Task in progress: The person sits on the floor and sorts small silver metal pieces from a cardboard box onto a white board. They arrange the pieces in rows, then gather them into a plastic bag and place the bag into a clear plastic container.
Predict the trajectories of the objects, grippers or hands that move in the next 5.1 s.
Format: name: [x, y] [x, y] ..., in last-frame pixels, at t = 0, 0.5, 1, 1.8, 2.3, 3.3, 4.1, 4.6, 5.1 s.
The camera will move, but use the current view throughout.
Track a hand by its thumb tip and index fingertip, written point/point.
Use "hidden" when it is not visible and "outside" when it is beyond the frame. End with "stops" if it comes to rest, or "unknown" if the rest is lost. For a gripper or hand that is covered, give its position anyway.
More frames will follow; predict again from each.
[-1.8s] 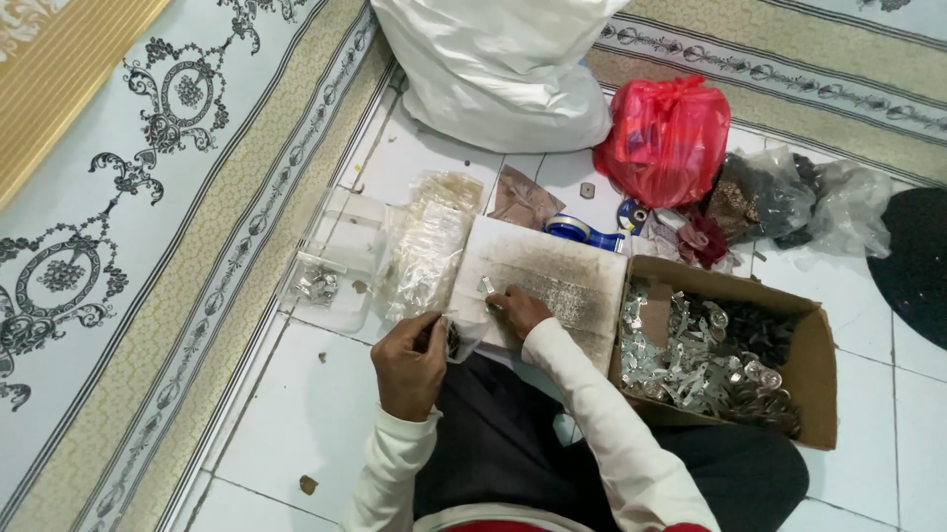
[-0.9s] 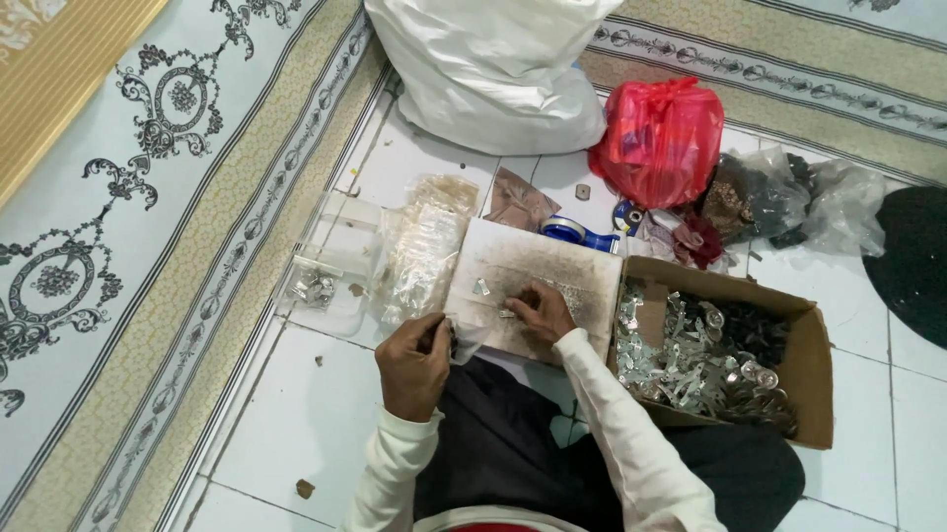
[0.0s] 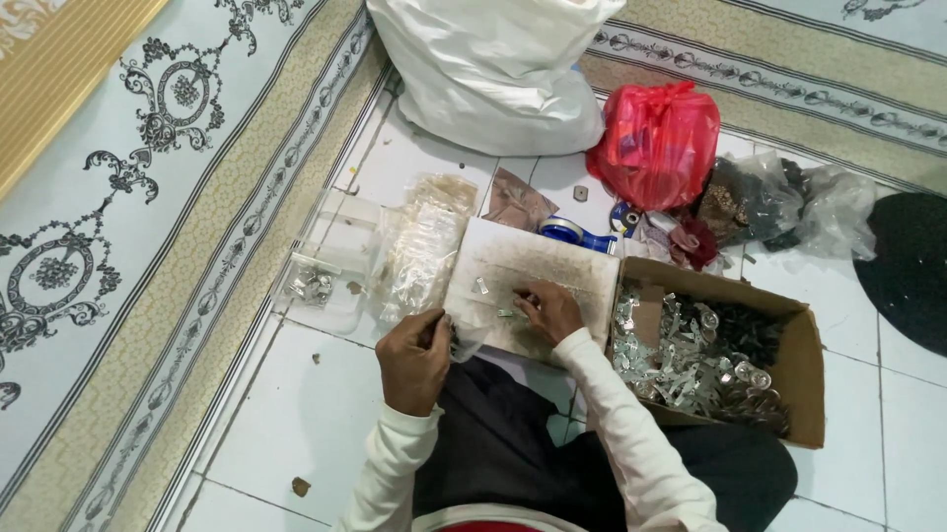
small clear plastic bag of metal pieces: [465, 334] [465, 336] [460, 336] [458, 337] [473, 337] [514, 355] [586, 327] [593, 254] [540, 307]
left hand: [443, 317]/[443, 310] [443, 315]/[441, 309] [438, 316]/[438, 311] [436, 317]/[436, 313] [452, 316]/[452, 311] [490, 325]/[494, 311] [553, 315]/[544, 322] [568, 243]/[575, 242] [510, 367]/[515, 359]
right hand: [519, 301]/[518, 290] [505, 315]/[509, 303] [483, 291]/[481, 280] [479, 294]/[486, 286] [498, 324]/[495, 323] [533, 358]/[535, 360] [612, 334]/[620, 327] [623, 258]/[621, 254] [553, 383]/[544, 374]

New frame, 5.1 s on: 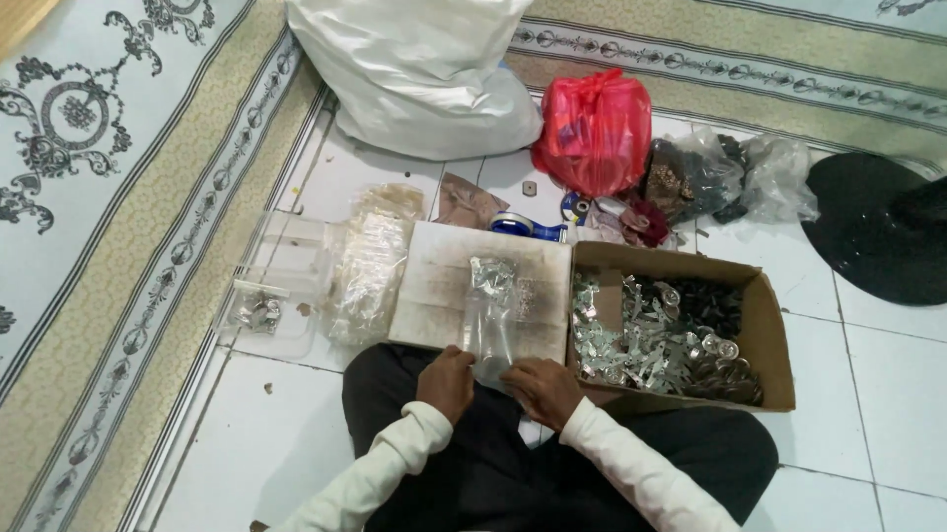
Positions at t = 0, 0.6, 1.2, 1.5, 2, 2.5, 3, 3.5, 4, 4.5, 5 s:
small clear plastic bag of metal pieces: [491, 307] [484, 310] [486, 307] [486, 302] [490, 296] [489, 296] [490, 295] [489, 293] stops
left hand: [468, 373]/[472, 364] [468, 328]/[477, 305] [453, 360]/[467, 336] [458, 348]/[455, 342] [467, 335]/[454, 343] [466, 328]/[466, 326] [468, 349]/[468, 333] [466, 336]/[462, 333] [465, 327]/[452, 331] [464, 338]/[469, 330] [459, 322]/[462, 315]
right hand: [512, 384]/[502, 375] [503, 315]/[490, 288] [510, 368]/[493, 332] [504, 352]/[500, 345] [501, 333]/[515, 341] [505, 339]/[496, 325] [493, 353]/[489, 327] [495, 333]/[502, 334] [495, 324]/[512, 328] [496, 339]/[500, 328] [501, 318]/[507, 319]

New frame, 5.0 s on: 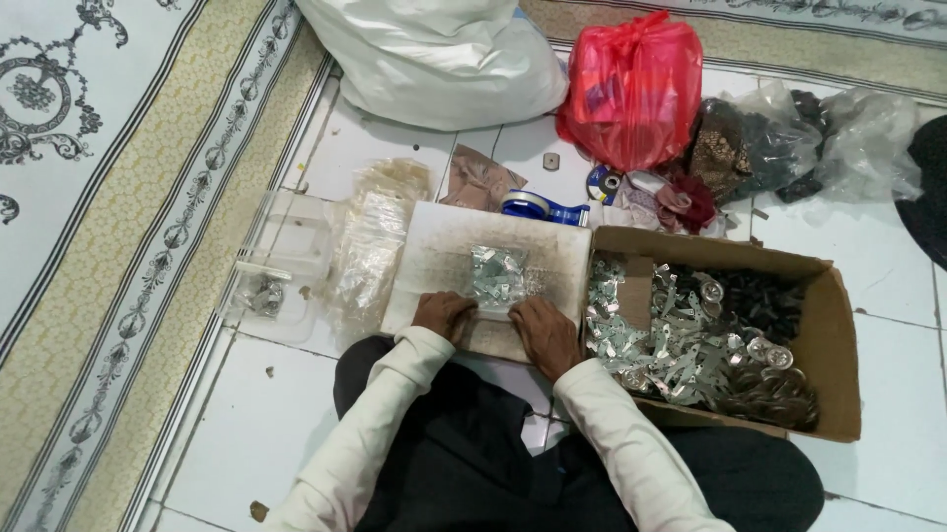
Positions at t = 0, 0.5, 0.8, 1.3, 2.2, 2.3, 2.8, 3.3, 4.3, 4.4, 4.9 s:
left hand: [470, 314]/[473, 306] [470, 314]/[475, 308] [479, 322]/[480, 311] [475, 300]/[477, 288] [503, 326]/[509, 298] stops
right hand: [511, 315]/[518, 316] [513, 318]/[507, 316] [507, 324]/[509, 316] [512, 303]/[512, 297] [518, 297]/[520, 294] [537, 282]/[538, 278] [580, 210]/[573, 209] [575, 213]/[578, 222] [579, 221]/[606, 195] [584, 225]/[609, 199] [600, 232]/[606, 215]

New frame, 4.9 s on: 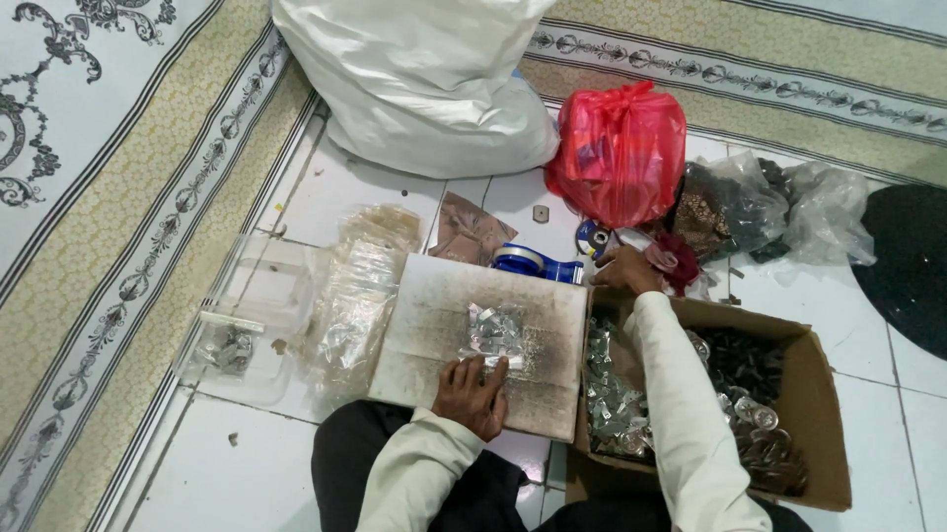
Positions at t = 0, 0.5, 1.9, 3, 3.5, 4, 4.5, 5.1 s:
small clear plastic bag of metal pieces: [496, 334] [497, 334] [492, 340] [498, 358] [406, 391] [278, 362] [224, 361] [224, 361]
left hand: [500, 390]/[505, 359] [501, 388]/[509, 359] [502, 390]/[508, 362] [487, 351]/[485, 335] [410, 383]/[406, 371] [278, 366]/[281, 372] [225, 365]/[199, 378] [421, 377]/[420, 377]
right hand: [589, 283]/[594, 266] [525, 320]/[502, 266] [512, 310]/[512, 250] [515, 403]/[525, 383] [430, 390]/[433, 402] [286, 338]/[295, 334] [264, 318]/[269, 304] [421, 389]/[416, 385]

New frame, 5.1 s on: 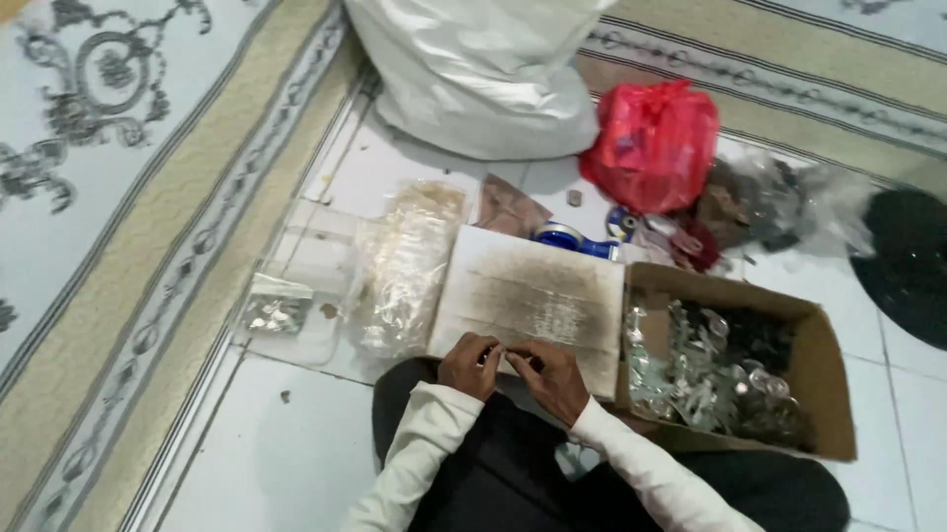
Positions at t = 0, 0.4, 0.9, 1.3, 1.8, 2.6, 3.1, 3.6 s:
left hand: [500, 344]/[499, 344] [598, 371]/[604, 364] [663, 361]/[654, 359] [668, 372]/[651, 372] [657, 361]/[655, 354] [668, 330]/[665, 325] [663, 342]/[663, 322] [674, 346]/[678, 333]
right hand: [508, 351]/[503, 347] [680, 356]/[679, 348] [695, 362]/[685, 335] [680, 371]/[672, 348] [678, 364]/[670, 345] [686, 352]/[692, 327] [691, 350]/[701, 325] [703, 351]/[707, 334]

